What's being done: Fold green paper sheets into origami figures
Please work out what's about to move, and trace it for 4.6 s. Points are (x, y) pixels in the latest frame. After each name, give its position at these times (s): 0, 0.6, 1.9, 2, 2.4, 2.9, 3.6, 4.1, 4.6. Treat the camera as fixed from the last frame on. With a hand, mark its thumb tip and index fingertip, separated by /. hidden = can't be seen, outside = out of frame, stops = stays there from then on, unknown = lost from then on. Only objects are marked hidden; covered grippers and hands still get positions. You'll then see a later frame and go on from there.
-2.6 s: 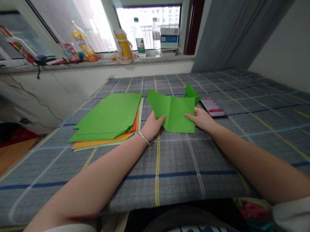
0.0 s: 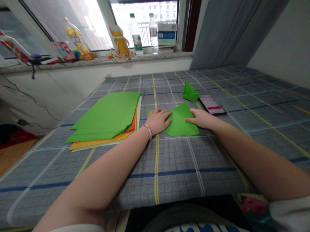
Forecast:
left hand: (171, 120)/(172, 113) (173, 136)/(171, 116) (171, 129)/(172, 117) (171, 131)/(172, 117) (171, 137)/(172, 117) (171, 132)/(168, 112) (173, 136)/(168, 112) (174, 130)/(168, 113) (174, 134)/(169, 114)
right hand: (184, 120)/(184, 116) (185, 121)/(185, 114) (191, 125)/(183, 125) (188, 125)/(183, 125) (184, 118)/(183, 119) (178, 117)/(179, 117) stops

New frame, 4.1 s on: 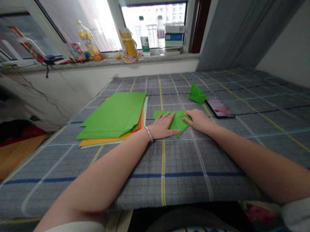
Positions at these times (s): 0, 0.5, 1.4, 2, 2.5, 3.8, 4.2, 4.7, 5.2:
left hand: (180, 131)/(175, 113) (180, 135)/(176, 115) (181, 132)/(178, 118) (181, 137)/(177, 118) (180, 138)/(177, 118) (179, 138)/(178, 117) (179, 140)/(178, 126) (181, 130)/(177, 128) (183, 127)/(177, 125)
right hand: (183, 118)/(184, 118) (183, 119)/(185, 117) (184, 119)/(185, 116) (179, 131)/(179, 112) (185, 126)/(191, 103) (195, 122)/(183, 115) (188, 129)/(181, 126) (185, 128)/(182, 127) (183, 124)/(184, 125)

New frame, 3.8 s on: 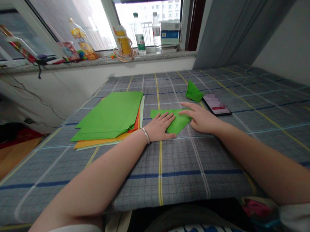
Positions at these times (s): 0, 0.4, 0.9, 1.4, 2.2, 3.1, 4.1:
creased green paper sheet: (177, 121) (176, 119) (176, 116) (177, 115) (177, 115) (177, 114) (174, 110)
left hand: (176, 137)/(175, 116) (176, 139)/(176, 125) (178, 129)/(174, 127) (180, 126)/(174, 124) (174, 118)/(175, 120) (169, 113)/(168, 115) (164, 107)/(160, 109)
right hand: (192, 120)/(180, 113) (185, 128)/(178, 124) (182, 127)/(180, 126) (180, 123)/(181, 124) (182, 120)/(185, 121) (187, 117)/(190, 118) (198, 106)/(200, 106)

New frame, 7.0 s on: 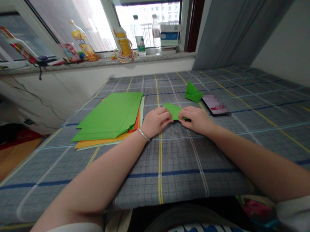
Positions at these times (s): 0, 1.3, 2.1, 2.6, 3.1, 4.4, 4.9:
creased green paper sheet: (175, 112) (174, 106) (176, 111) (178, 110) (176, 119) (176, 122) (177, 123)
left hand: (174, 121)/(170, 121) (165, 110)/(162, 111) (165, 112)/(165, 113) (161, 108)/(164, 107) (159, 115)/(162, 117) (171, 126)/(174, 116) (176, 136)/(178, 119)
right hand: (181, 120)/(180, 121) (189, 114)/(189, 109) (187, 113)/(189, 112) (191, 106)/(192, 102) (190, 112)/(188, 111) (180, 128)/(174, 116) (182, 136)/(175, 119)

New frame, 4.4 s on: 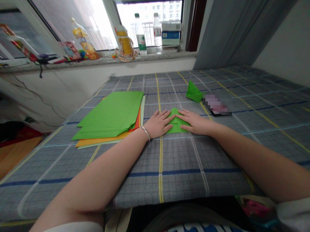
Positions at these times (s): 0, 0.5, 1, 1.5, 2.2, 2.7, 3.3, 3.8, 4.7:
left hand: (172, 126)/(175, 116) (176, 136)/(178, 118) (177, 136)/(178, 119) (176, 133)/(179, 121) (172, 124)/(168, 124) (171, 121)/(168, 120) (170, 120)/(167, 118) (168, 119)/(166, 118) (173, 123)/(179, 117)
right hand: (180, 127)/(175, 116) (183, 135)/(175, 119) (183, 134)/(177, 121) (184, 129)/(179, 124) (185, 122)/(185, 122) (184, 118)/(185, 117) (183, 118)/(185, 116) stops

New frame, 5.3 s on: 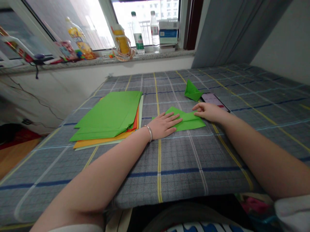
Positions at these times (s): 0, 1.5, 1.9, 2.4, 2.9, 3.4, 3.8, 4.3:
left hand: (176, 129)/(182, 120) (174, 129)/(178, 123) (167, 127)/(171, 125) unknown
right hand: (194, 114)/(193, 111) (193, 120)/(188, 102) (198, 120)/(191, 103) (199, 118)/(190, 103) (199, 113)/(190, 106) (181, 122)/(178, 123) (181, 122)/(180, 124) (189, 121)/(188, 124)

